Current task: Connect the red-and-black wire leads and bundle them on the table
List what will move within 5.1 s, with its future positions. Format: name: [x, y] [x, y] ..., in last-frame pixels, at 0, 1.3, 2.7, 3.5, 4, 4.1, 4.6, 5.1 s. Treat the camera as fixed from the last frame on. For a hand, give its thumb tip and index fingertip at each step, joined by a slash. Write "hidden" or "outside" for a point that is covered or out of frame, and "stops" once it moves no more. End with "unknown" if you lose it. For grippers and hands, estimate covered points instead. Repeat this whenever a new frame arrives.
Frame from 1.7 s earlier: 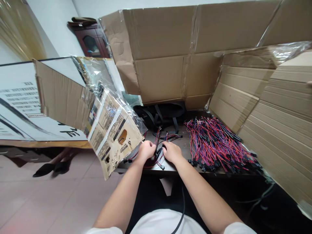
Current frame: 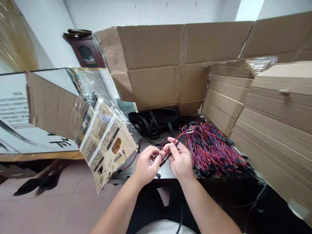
red-and-black wire harness: [168, 152] [174, 173] [173, 176] [168, 179] [169, 178] [170, 177] [154, 174] [169, 182]
left hand: [162, 155]/[164, 155] [171, 161]/[168, 168] [166, 162]/[168, 163] [164, 163]/[166, 164] [163, 162]/[165, 168] [163, 162]/[165, 168] [149, 149]/[149, 152] [158, 149]/[159, 153]
right hand: [171, 143]/[169, 140] [172, 155]/[171, 158] [169, 157]/[170, 166] [164, 160]/[166, 169] [165, 158]/[167, 167] [165, 157]/[165, 162] [150, 185]/[144, 183] [166, 190]/[162, 198]

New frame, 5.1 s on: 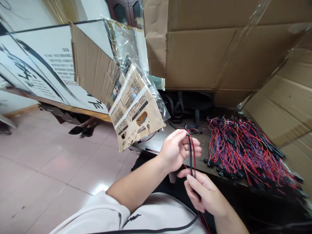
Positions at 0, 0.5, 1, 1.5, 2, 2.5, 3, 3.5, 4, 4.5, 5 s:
red-and-black wire harness: [192, 168] [186, 162] [227, 147] [269, 123] [228, 139] hidden hidden hidden hidden hidden hidden
red-and-black wire harness: hidden hidden [184, 131] [184, 131] [182, 132] [180, 135] [177, 138] [177, 133] [177, 132] [179, 134] [212, 123]
left hand: [187, 132]/[188, 136] [178, 121]/[176, 126] [186, 131]/[179, 122] [188, 137]/[186, 131] [187, 138]/[187, 134] [184, 139]/[185, 137] [176, 146]/[172, 146] [173, 137]/[174, 139] [173, 135]/[173, 138] [175, 137]/[176, 139] [168, 127]/[165, 126]
right hand: [187, 174]/[178, 178] [187, 175]/[178, 170] [223, 151]/[217, 148] [269, 120]/[260, 123] [226, 134]/[226, 137] [216, 139]/[218, 136] [186, 151]/[183, 151] [187, 150]/[185, 150] [190, 143]/[194, 140] [213, 130]/[207, 126] [264, 125]/[247, 115]

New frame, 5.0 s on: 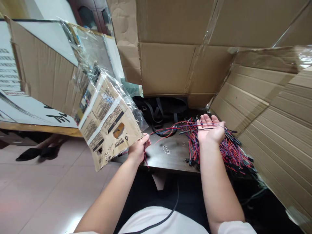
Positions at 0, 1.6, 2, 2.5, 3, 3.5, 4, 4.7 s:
red-and-black wire harness: [188, 126] [181, 167] [175, 169] [175, 156] [171, 151] [176, 163] [179, 166] [179, 167]
left hand: [149, 135]/[146, 135] [155, 131]/[152, 128] [181, 157]/[179, 141] [181, 145]/[183, 148] [174, 147]/[176, 148] [177, 147]/[177, 145] [178, 151]/[181, 155] [178, 152]/[179, 156]
right hand: [224, 123]/[212, 117] [198, 129]/[189, 137] [182, 132]/[176, 135] [183, 128]/[177, 126] [190, 143]/[184, 138] [183, 143]/[181, 147] [181, 147]/[180, 149] [181, 147]/[180, 150]

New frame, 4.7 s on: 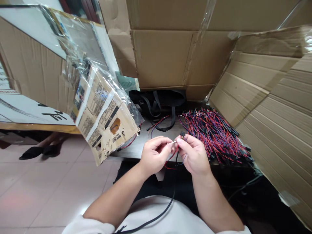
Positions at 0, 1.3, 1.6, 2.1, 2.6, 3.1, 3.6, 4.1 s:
red-and-black wire harness: [175, 159] [174, 158] [174, 159] [170, 160] [174, 157] [193, 142] [196, 131] [193, 133]
left hand: [174, 144]/[176, 149] [173, 144]/[175, 151] [173, 145]/[174, 145] [171, 148]/[172, 154] [176, 149]/[176, 146] [155, 136]/[150, 130] [149, 137]/[148, 137] [148, 136]/[149, 136]
right hand: [177, 139]/[177, 142] [175, 142]/[173, 144] [176, 143]/[174, 143] [174, 145]/[174, 144] [180, 142]/[179, 140] [185, 104]/[189, 107] [187, 113]/[190, 113] [185, 112]/[188, 112]

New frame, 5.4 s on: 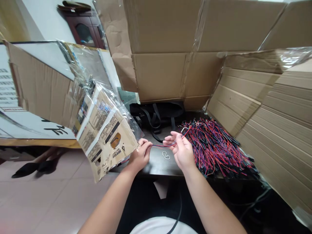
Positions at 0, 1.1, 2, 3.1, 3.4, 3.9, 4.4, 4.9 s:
red-and-black wire harness: [160, 146] [173, 148] [174, 150] [175, 153] [175, 153] [174, 153] [172, 154] [171, 157]
left hand: [150, 146]/[153, 146] [173, 141]/[175, 144] [173, 142]/[173, 146] [174, 146]/[175, 150] [173, 146]/[174, 150] [171, 147]/[173, 151] stops
right hand: [178, 134]/[172, 134] [169, 145]/[162, 143] [170, 148]/[167, 151] [172, 151]/[168, 158] [171, 151]/[167, 157] [170, 152]/[165, 157] [171, 154]/[169, 164] [170, 153]/[177, 167]

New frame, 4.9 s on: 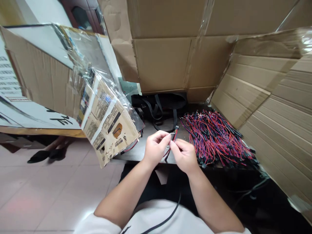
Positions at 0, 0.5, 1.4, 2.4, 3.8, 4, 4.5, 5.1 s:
red-and-black wire harness: [171, 146] [172, 141] [165, 144] [198, 134] [168, 138] [180, 134] [196, 138] hidden
left hand: [172, 136]/[172, 140] [175, 128]/[174, 130] [174, 136]/[174, 141] [168, 156]/[173, 148] [169, 147]/[167, 154] [176, 164]/[175, 158] [159, 147]/[160, 148] [158, 149]/[159, 151]
right hand: [170, 143]/[176, 156] [173, 134]/[173, 145] [178, 130]/[173, 129] [240, 117]/[235, 122] [184, 133]/[174, 132] [176, 135]/[175, 136] [186, 123]/[186, 124] [179, 132]/[178, 129]

